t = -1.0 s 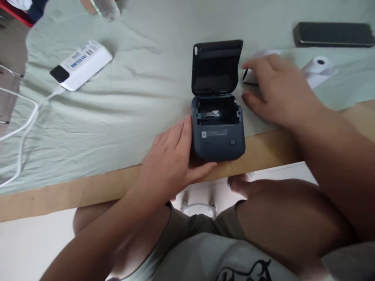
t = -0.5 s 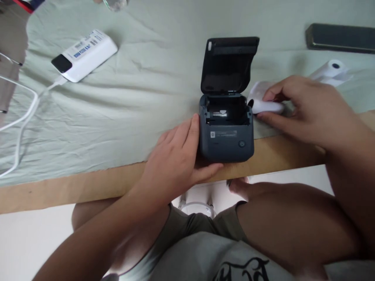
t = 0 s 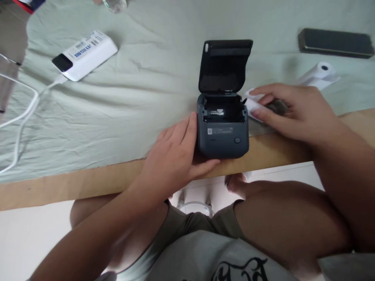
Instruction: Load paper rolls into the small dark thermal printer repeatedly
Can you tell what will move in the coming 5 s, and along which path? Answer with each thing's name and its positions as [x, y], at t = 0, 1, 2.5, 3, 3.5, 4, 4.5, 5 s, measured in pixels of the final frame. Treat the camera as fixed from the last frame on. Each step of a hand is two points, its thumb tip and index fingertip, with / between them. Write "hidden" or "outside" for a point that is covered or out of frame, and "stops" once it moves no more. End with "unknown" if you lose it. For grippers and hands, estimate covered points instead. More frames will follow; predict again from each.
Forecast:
thin white paper roll: [258, 105] [258, 105] hidden [242, 91] [230, 105] [222, 97] [221, 116] [222, 119]
dark thermal printer's hinged lid: [224, 67] [224, 67] [224, 67] [224, 67] [224, 67] [224, 67] [224, 67] [226, 75]
right hand: [250, 112]/[246, 98] [247, 109]/[244, 91] unknown

